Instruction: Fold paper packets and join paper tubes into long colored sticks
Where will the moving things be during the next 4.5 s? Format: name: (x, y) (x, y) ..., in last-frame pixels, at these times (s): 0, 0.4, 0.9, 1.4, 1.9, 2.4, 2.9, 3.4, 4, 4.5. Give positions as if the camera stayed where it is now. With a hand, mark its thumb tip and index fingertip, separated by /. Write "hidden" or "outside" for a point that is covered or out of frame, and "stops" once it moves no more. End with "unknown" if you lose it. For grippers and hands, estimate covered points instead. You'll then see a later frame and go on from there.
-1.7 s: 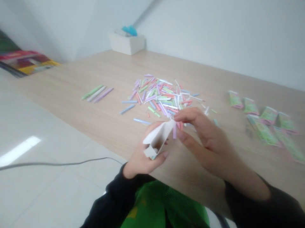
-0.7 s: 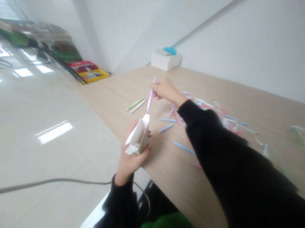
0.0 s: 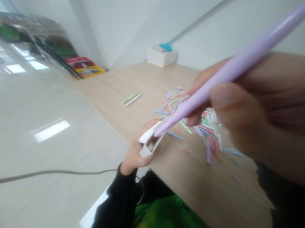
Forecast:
green and pink cardboard pen box: (152, 141) (149, 143) (124, 130) (117, 128) (123, 128) (130, 122) (175, 146) (194, 160) (191, 158) (186, 146)
white pen: (134, 100) (134, 100) (134, 100) hidden hidden hidden (240, 92) hidden (265, 171) (243, 140)
green pen: (130, 98) (130, 98) (130, 98) (130, 98) (144, 103) (143, 94) hidden hidden hidden hidden
left hand: (159, 146)/(161, 129) (160, 149)/(156, 132) (135, 129)/(130, 119) (127, 125)/(123, 116) (132, 126)/(128, 121) (142, 124)/(136, 114) (183, 160)/(188, 137) (208, 177)/(212, 164) (203, 169)/(210, 154) (195, 156)/(196, 135)

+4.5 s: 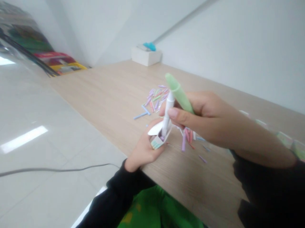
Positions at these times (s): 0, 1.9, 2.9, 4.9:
green and pink cardboard pen box: (160, 136) (169, 155) (172, 155) (144, 141)
green pen: (181, 98) (205, 146) (186, 152) hidden
left hand: (168, 144)/(168, 125) (182, 167)/(175, 133) (182, 165)/(182, 136) (153, 140)/(152, 129)
right hand: (164, 114)/(174, 129) (174, 145)/(180, 150) (185, 153)/(187, 156) (217, 161)/(209, 161)

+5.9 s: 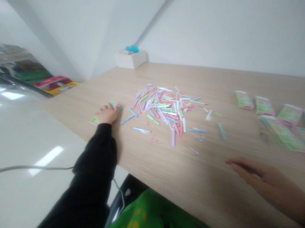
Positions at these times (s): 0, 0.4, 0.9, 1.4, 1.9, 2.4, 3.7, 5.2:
blue pen barrel tube: (128, 119) (128, 119) (132, 119) (163, 117) (178, 135) (187, 135) (195, 152) (198, 153)
left hand: (118, 107)/(111, 106) (120, 109)/(119, 107) (134, 121)/(130, 121) (162, 120)/(164, 122) (181, 139)/(179, 141) (191, 140)/(187, 142) (193, 152)/(191, 148) (193, 145)/(195, 143)
right hand: (232, 166)/(225, 167) (218, 154)/(211, 156) (215, 151)/(209, 153) (205, 137)/(200, 136) (198, 139)/(198, 142) (200, 137)/(198, 140) (203, 169)/(199, 152) unknown

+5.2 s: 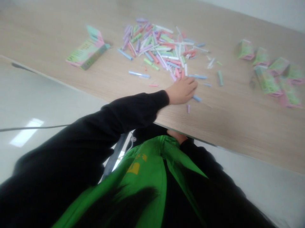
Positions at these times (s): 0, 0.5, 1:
blue pen barrel tube: (195, 98) (195, 98) (190, 89)
left hand: (193, 90)/(193, 90) (196, 87)/(198, 83) (194, 111)/(200, 101)

